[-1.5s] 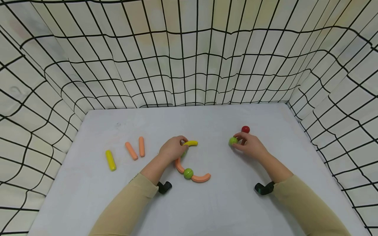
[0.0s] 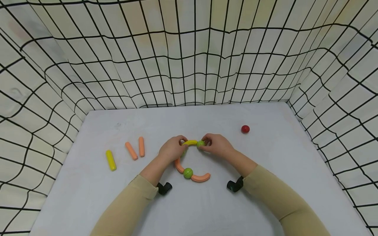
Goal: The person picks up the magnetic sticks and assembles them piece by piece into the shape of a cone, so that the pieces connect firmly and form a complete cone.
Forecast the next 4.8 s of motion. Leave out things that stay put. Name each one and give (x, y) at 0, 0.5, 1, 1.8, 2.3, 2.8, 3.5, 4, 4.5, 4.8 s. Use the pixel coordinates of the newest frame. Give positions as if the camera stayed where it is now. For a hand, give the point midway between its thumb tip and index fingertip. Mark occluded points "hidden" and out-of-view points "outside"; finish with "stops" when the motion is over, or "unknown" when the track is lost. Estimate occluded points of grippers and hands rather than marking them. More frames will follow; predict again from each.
green magnetic ball: (188, 173) (188, 173) (188, 173) (188, 173) (188, 173) (188, 173) (193, 174) (197, 173) (200, 171) (200, 171)
curved peach magnetic stick: (178, 166) (178, 166) (178, 166) (178, 166) (178, 166) (178, 166) (182, 170) (184, 170) stops
curved peach magnetic stick: (201, 179) (201, 179) (201, 179) (201, 179) (201, 179) (201, 179) (205, 170) (207, 164) (207, 161) (208, 160)
left hand: (181, 144) (181, 144) (181, 144) (181, 144) (181, 144) (181, 144) (178, 147) (177, 148) stops
right hand: (193, 145) (193, 145) (197, 144) (200, 165) (199, 174) (198, 177) (200, 165) (199, 159) (198, 156) (199, 155)

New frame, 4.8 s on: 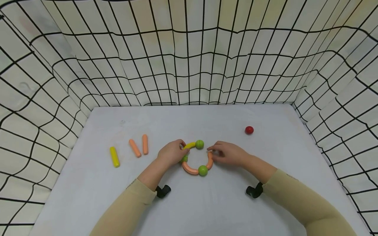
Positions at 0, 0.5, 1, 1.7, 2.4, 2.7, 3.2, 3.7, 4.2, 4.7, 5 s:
green magnetic ball: (203, 170) (203, 171) (204, 172) (205, 171) (207, 167) (207, 165) (207, 166) (210, 163) (213, 157) stops
curved peach magnetic stick: (189, 170) (189, 170) (191, 171) (191, 171) (194, 170) (194, 169) (194, 169) (199, 168) (202, 166) stops
curved peach magnetic stick: (211, 160) (210, 161) (211, 161) (209, 159) (210, 155) (210, 154) (210, 154) (210, 150) (210, 147) stops
right hand: (202, 154) (203, 156) (201, 156) (199, 153) (199, 148) (199, 147) (198, 147) (198, 145) (197, 142) (197, 142) (199, 143)

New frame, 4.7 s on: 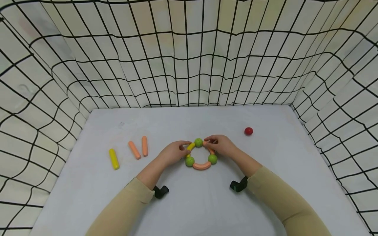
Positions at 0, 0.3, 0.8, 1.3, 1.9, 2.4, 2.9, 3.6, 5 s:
straight peach magnetic stick: (145, 146) (145, 146) (145, 146) (145, 146) (147, 146) (147, 144) (151, 143) (166, 139) (196, 134)
left hand: (184, 147) (182, 147) (158, 142) (137, 139) (140, 139) (140, 140) (144, 138) (160, 134) (189, 132)
right hand: (197, 143) (199, 144) (204, 152) stops

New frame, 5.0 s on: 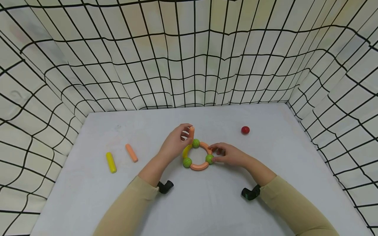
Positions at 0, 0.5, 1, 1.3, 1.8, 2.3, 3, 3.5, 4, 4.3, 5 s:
left hand: (185, 133) (188, 135) (190, 136) (191, 137) (190, 136) (176, 138) (138, 141) (125, 145) (125, 147) stops

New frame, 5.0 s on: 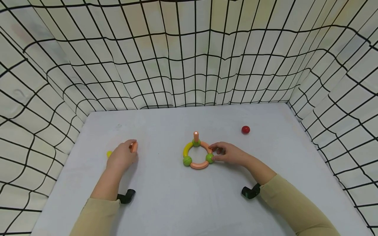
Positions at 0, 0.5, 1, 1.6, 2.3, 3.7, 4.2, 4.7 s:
straight peach magnetic stick: (134, 149) (147, 147) (163, 148) (179, 147) (189, 152) stops
left hand: (129, 146) (142, 144) (158, 145) (173, 146) (183, 150) (176, 159) stops

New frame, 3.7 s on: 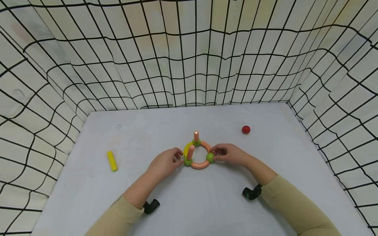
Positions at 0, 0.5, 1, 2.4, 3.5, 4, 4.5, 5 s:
green magnetic ball: (197, 143) (197, 143) (197, 143) (205, 147) stops
green magnetic ball: (188, 162) (188, 161) (186, 160) (183, 148) stops
green magnetic ball: (210, 158) (210, 158) (209, 159) (195, 166) stops
curved yellow magnetic stick: (187, 149) (187, 148) (187, 146) (194, 142) stops
curved peach magnetic stick: (200, 166) (200, 166) (198, 166) (184, 160) stops
curved peach magnetic stick: (207, 146) (207, 146) (207, 147) (204, 159) stops
straight peach magnetic stick: (196, 136) (196, 136) (197, 136) (203, 139) stops
straight peach magnetic stick: (190, 153) (190, 153) (189, 151) (184, 142) stops
left hand: (176, 159) (178, 161) (177, 159) (172, 147) (174, 155) (165, 150) (136, 145) (109, 147)
right hand: (204, 155) (205, 156) (204, 157) (193, 163) (198, 157) stops

